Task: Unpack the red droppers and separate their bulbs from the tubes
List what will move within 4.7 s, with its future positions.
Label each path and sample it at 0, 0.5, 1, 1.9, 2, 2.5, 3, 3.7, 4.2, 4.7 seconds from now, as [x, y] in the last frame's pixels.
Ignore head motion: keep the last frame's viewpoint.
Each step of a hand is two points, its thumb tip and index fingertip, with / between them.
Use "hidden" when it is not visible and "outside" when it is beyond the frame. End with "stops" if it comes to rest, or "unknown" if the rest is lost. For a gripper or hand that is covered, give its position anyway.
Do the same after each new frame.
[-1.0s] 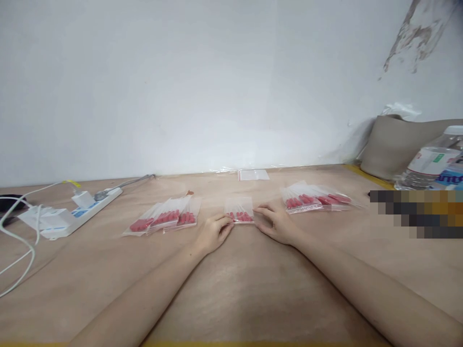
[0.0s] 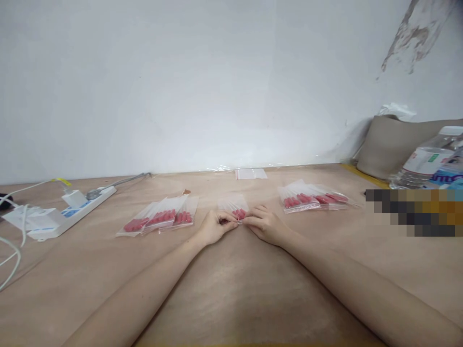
clear zip bag: [235, 209] [234, 209] [235, 215] [237, 223] [237, 223] [237, 222] [234, 220] [227, 214] [226, 213] [231, 217]
first bunch of red-bulb droppers: hidden hidden hidden hidden hidden hidden [252, 217] [272, 189] [267, 204] [269, 204]
left hand: [238, 224]/[239, 224] [240, 221]/[242, 224] [230, 211]/[231, 215] [236, 233]/[235, 216] [235, 233]/[234, 214] [235, 231]/[235, 218] [232, 226]/[234, 219] [224, 221]/[222, 212] [224, 220]/[222, 214] [227, 224]/[230, 215]
right hand: [247, 222]/[241, 226] [244, 221]/[241, 225] [243, 228]/[240, 231] [257, 220]/[251, 221] [257, 221]/[248, 220] [253, 231]/[247, 218] [248, 227]/[243, 216] [276, 191]/[274, 189] [269, 208]/[270, 209] [258, 212]/[255, 212]

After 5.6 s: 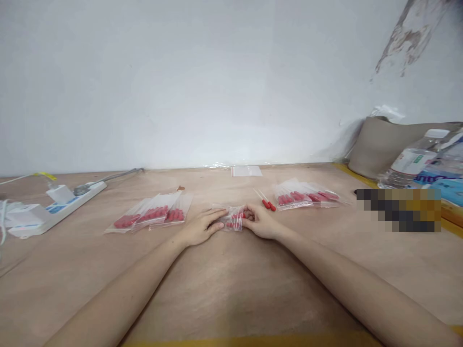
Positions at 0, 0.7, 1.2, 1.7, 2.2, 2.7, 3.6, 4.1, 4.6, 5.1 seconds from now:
clear zip bag: [226, 219] [224, 212] [225, 211] [220, 214] [221, 209] [222, 207] [221, 208] [220, 213] [219, 212] [194, 197]
second bunch of red-bulb droppers: [242, 216] [274, 187] [277, 199] [272, 202] stops
red-bulb dropper: hidden hidden hidden [228, 218] [239, 205] [262, 204] [255, 202] stops
left hand: [224, 224]/[229, 211] [220, 220]/[222, 209] [221, 220]/[222, 209] [222, 222]/[224, 209] [221, 223]/[224, 208] [226, 216]/[233, 209] [228, 222]/[226, 202] [227, 232]/[229, 208] [215, 208]/[214, 200] [193, 188]/[189, 183]
right hand: [237, 222]/[238, 217] [275, 190]/[275, 186] [271, 201]/[271, 199] [230, 217]/[232, 221] [246, 205]/[243, 205] [260, 207]/[261, 206] [266, 198]/[265, 197] [240, 212]/[246, 218] [233, 224]/[230, 213] [248, 223]/[247, 225]

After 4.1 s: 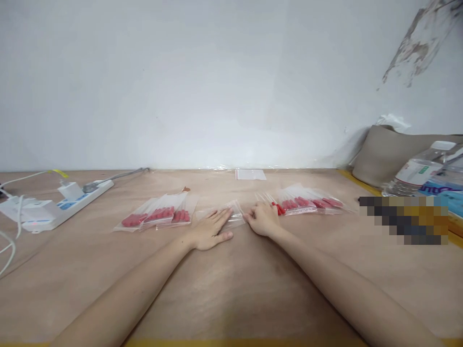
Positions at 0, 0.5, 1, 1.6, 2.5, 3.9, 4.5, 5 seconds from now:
clear zip bag: [226, 215] [224, 214] [199, 198] [197, 194] stops
clear zip bag: [297, 200] [297, 200] [297, 200] [299, 199] [233, 217] [232, 226] stops
left hand: [232, 234]/[234, 210] [220, 210]/[219, 202] [198, 189]/[195, 184] [220, 223]/[220, 217] [220, 216]/[218, 199] [242, 218]/[246, 222] [235, 218]/[239, 225] [233, 234]/[235, 211]
right hand: [244, 214]/[250, 221] [239, 227]/[235, 215] [253, 226]/[252, 228] [300, 213]/[286, 204] [244, 212]/[243, 210] [242, 222]/[248, 214] [244, 221]/[248, 211] [243, 228]/[239, 224]

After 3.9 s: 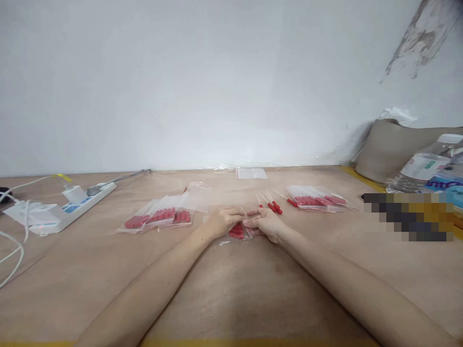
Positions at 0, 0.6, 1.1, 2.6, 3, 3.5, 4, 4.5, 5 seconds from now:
third bunch of red-bulb droppers: hidden hidden hidden [237, 224] [242, 225] [290, 188] [282, 204] [284, 205] [285, 206]
left hand: [242, 219]/[247, 222] [235, 218]/[240, 225] [234, 235]/[235, 211] [228, 231]/[234, 217] stops
right hand: [243, 222]/[249, 214] [244, 221]/[249, 211] [244, 229]/[240, 224] [240, 231]/[240, 227] [239, 229]/[239, 225] [294, 191]/[293, 189] [286, 208]/[281, 205] [290, 201]/[287, 196] [287, 202]/[288, 201]

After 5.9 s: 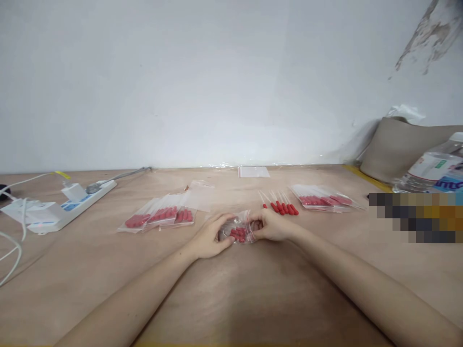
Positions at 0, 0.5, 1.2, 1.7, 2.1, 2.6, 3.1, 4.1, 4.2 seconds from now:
clear zip bag: [235, 228] [235, 228] [236, 225] [237, 225] [238, 228] hidden hidden [203, 193] [202, 195]
fourth bunch of red-bulb droppers: [237, 233] [241, 230] [248, 217] [257, 211] [306, 182] [289, 204] [294, 209] stops
left hand: [231, 238]/[239, 216] [234, 232]/[238, 217] [234, 234]/[235, 213] [238, 244]/[240, 214] [240, 245]/[241, 217] unknown
right hand: [248, 242]/[244, 233] [246, 241]/[240, 228] [249, 226]/[241, 217] [257, 217]/[254, 211] [310, 188]/[304, 180] [284, 208]/[285, 202] [259, 224]/[254, 215] [306, 180]/[306, 175] [305, 195]/[306, 186]

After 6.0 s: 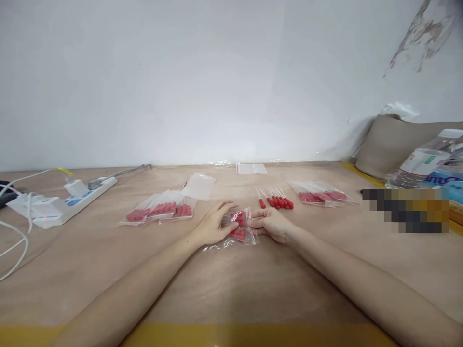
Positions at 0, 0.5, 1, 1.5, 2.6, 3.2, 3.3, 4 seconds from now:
red-bulb dropper: hidden hidden hidden hidden [237, 222] [247, 222] [247, 223] [268, 196]
left hand: [237, 223]/[240, 206] [243, 222]/[246, 221] [238, 218]/[241, 221] [232, 230]/[235, 210] [231, 237]/[235, 215] [229, 237]/[233, 216] stops
right hand: [247, 225]/[249, 219] [244, 224]/[245, 213] [250, 224]/[252, 210] [244, 225]/[240, 223] [238, 232]/[241, 220] [249, 230]/[248, 221] [247, 232]/[245, 220] [277, 193]/[277, 195]

